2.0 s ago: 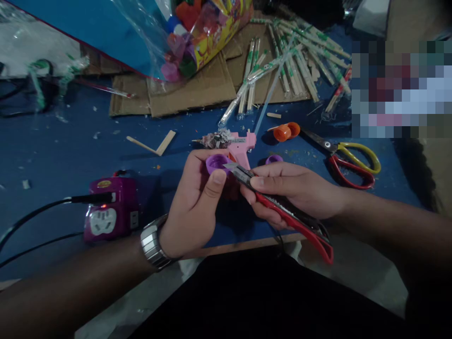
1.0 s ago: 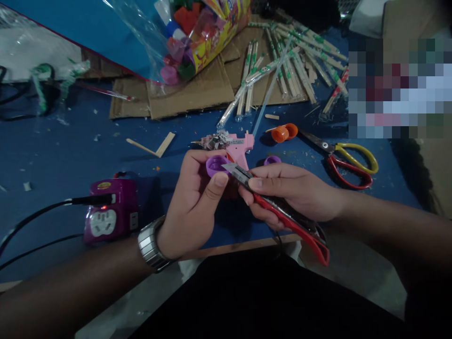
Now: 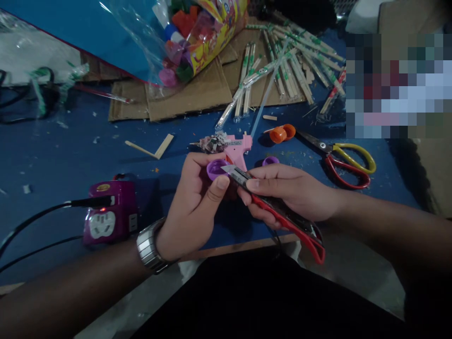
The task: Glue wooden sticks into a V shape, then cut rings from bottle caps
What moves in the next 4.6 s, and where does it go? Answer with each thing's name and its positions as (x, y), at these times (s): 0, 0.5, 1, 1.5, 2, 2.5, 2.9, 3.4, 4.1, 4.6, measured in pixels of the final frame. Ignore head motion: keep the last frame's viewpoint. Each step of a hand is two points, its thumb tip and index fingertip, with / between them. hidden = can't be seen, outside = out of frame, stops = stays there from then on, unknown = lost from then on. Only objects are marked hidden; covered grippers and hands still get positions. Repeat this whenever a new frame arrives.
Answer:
red and black utility knife: (275, 210) (276, 170) (276, 174) (273, 181) (275, 184) (279, 192) (279, 169) (280, 161) (288, 193) (291, 166)
purple bottle cap: (218, 169) (216, 171) (231, 191) (237, 202) (246, 211) (243, 213) (243, 200) (243, 195) (237, 196) (240, 192)
left hand: (225, 177)/(224, 159) (207, 164)/(229, 167) (227, 183)/(239, 203) (236, 186)/(242, 210) (248, 209)/(252, 215) (250, 213)/(243, 230) (258, 210)/(243, 210) (258, 207)/(248, 196) (248, 206)/(247, 203) (251, 202)/(254, 190)
right hand: (242, 180)/(247, 202) (245, 184)/(247, 176) (237, 200)/(245, 193) (239, 199)/(241, 199) (241, 198)/(245, 200) (243, 209)/(239, 207) (243, 200)/(245, 201) (242, 188)/(244, 185) (245, 207)/(242, 208) (241, 195)/(252, 186)

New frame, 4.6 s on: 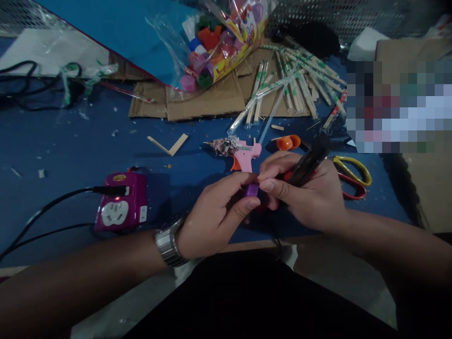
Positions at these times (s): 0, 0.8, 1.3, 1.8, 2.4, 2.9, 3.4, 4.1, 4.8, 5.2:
red and black utility knife: (302, 169) (304, 184) (297, 180) (306, 185) (304, 190) (309, 201) (309, 199) (303, 199) (312, 194) (311, 199)
purple bottle cap: (252, 190) (253, 197) (251, 193) (254, 204) (255, 197) (255, 203) (257, 206) (258, 204) (259, 203) (253, 193)
thin purple plastic strip: hidden (267, 196) (257, 200) (270, 205) (265, 216) (270, 225) (269, 230) (272, 212) (279, 186) (279, 200)
left hand: (262, 200)/(263, 191) (263, 210)/(262, 201) (259, 199)/(257, 190) (269, 217)/(260, 202) (257, 204)/(256, 193) (269, 216)/(257, 205) (269, 218)/(258, 206) (264, 209)/(256, 197) (271, 218)/(261, 205) (264, 211)/(261, 183)
right hand: (256, 191)/(265, 184) (255, 196)/(258, 198) (253, 194)/(248, 190) (258, 204)/(256, 202) (256, 205)/(252, 195) (265, 205)/(258, 209) (262, 212)/(259, 210) (268, 206)/(251, 204) (264, 187)/(256, 191) (264, 194)/(254, 192)

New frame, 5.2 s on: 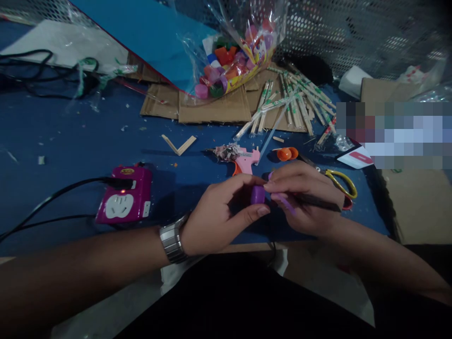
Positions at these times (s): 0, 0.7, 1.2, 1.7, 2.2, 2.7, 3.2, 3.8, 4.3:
red and black utility knife: (312, 201) (312, 203) (301, 190) (320, 172) (308, 168) (304, 163) hidden hidden hidden
purple bottle cap: (258, 195) (261, 198) (260, 200) (267, 212) (255, 184) (252, 185) (252, 204) hidden hidden
purple bottle cap: (273, 176) (273, 176) (273, 176) (273, 176) (273, 176) (273, 176) (276, 179) (277, 159) (259, 185)
thin purple plastic strip: (284, 201) (279, 216) (289, 207) (311, 174) (288, 159) hidden hidden hidden hidden
left hand: (267, 212)/(265, 187) (270, 214)/(265, 198) (275, 216)/(259, 202) (277, 229)/(275, 204) (265, 197)/(260, 177) (251, 187)/(264, 181) (256, 211)/(253, 197) (228, 188)/(223, 184) (259, 196)/(257, 161)
right hand: (269, 195)/(263, 192) (272, 198)/(263, 203) (265, 199)/(267, 202) (283, 172)/(285, 170) (277, 168)/(283, 164) (276, 168)/(271, 167) (283, 176)/(281, 163) (279, 167)/(273, 154) (266, 192)/(255, 173)

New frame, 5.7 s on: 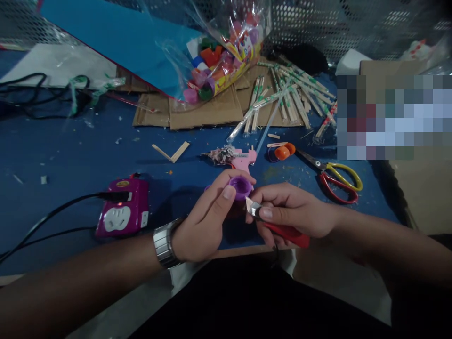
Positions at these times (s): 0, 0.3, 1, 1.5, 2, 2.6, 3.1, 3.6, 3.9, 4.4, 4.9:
purple bottle cap: (240, 187) (241, 188) (243, 190) (243, 192) (244, 194) (246, 199) (241, 199) (244, 187) stops
left hand: (232, 183)/(254, 185) (232, 186)/(254, 185) (262, 217)/(255, 190) (262, 215)/(257, 192) (260, 218)/(258, 191) (266, 231)/(260, 193) (266, 225)/(255, 194) (245, 188)/(257, 192) (243, 182)/(253, 195) (273, 227)/(253, 193) (270, 220)/(253, 188)
right hand: (256, 210)/(252, 223) (256, 212)/(250, 222) (255, 213)/(253, 224) (256, 213)/(253, 229) (254, 215)/(255, 231) (256, 224)/(261, 234) (256, 230)/(257, 233) (253, 207)/(253, 221) (254, 209)/(254, 224) (252, 206)/(259, 222) (253, 206)/(260, 221)

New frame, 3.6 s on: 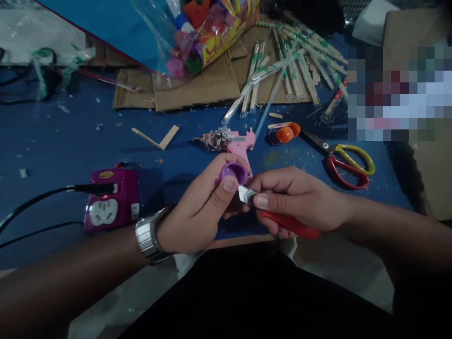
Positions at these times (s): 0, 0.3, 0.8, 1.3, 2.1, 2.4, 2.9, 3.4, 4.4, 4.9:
red and black utility knife: (280, 218) (282, 219) (281, 217) (282, 217) (273, 221) (271, 223) (276, 211) (280, 223) (285, 225) (284, 226)
purple bottle cap: (234, 175) (234, 175) (234, 177) (233, 177) (231, 197) (229, 198) (232, 177) (233, 185) (233, 190) (233, 191)
left hand: (239, 176)/(254, 181) (236, 169)/(250, 183) (272, 220)/(250, 181) (269, 211)/(249, 176) (256, 224)/(255, 190) (249, 221)/(254, 192) (239, 178)/(252, 165) (270, 228)/(248, 185) (265, 247)/(244, 196) (264, 242)/(245, 197)
right hand: (248, 198)/(250, 212) (249, 200)/(251, 216) (247, 196)/(256, 213) (249, 197)/(257, 213) (254, 218)/(253, 223) (253, 221)/(253, 223) (253, 208)/(258, 212) (249, 209)/(259, 223) (257, 217)/(258, 231) (257, 223)/(261, 233)

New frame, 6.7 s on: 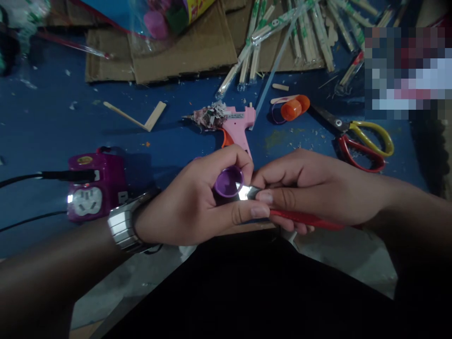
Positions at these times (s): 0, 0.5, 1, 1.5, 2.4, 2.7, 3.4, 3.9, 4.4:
red and black utility knife: (288, 212) (287, 203) (286, 205) (279, 205) (281, 200) (281, 203) (279, 198) (273, 213) (280, 210)
purple bottle cap: (228, 182) (231, 166) (233, 177) (233, 174) (236, 169) (235, 170) (233, 160) (232, 180) (232, 182)
left hand: (268, 214)/(244, 188) (271, 202)/(256, 162) (270, 199)/(253, 171) (273, 204)/(252, 166) (271, 202)/(261, 146) (265, 203)/(252, 159) (250, 185)/(251, 142) (276, 215)/(248, 171) (276, 225)/(249, 171)
right hand: (250, 204)/(269, 218) (251, 195)/(259, 207) (250, 198)/(262, 209) (249, 205)/(263, 210) (252, 191)/(264, 202) (257, 195)/(261, 202) (256, 189)/(260, 196) (247, 204)/(261, 215) (254, 200)/(268, 210)

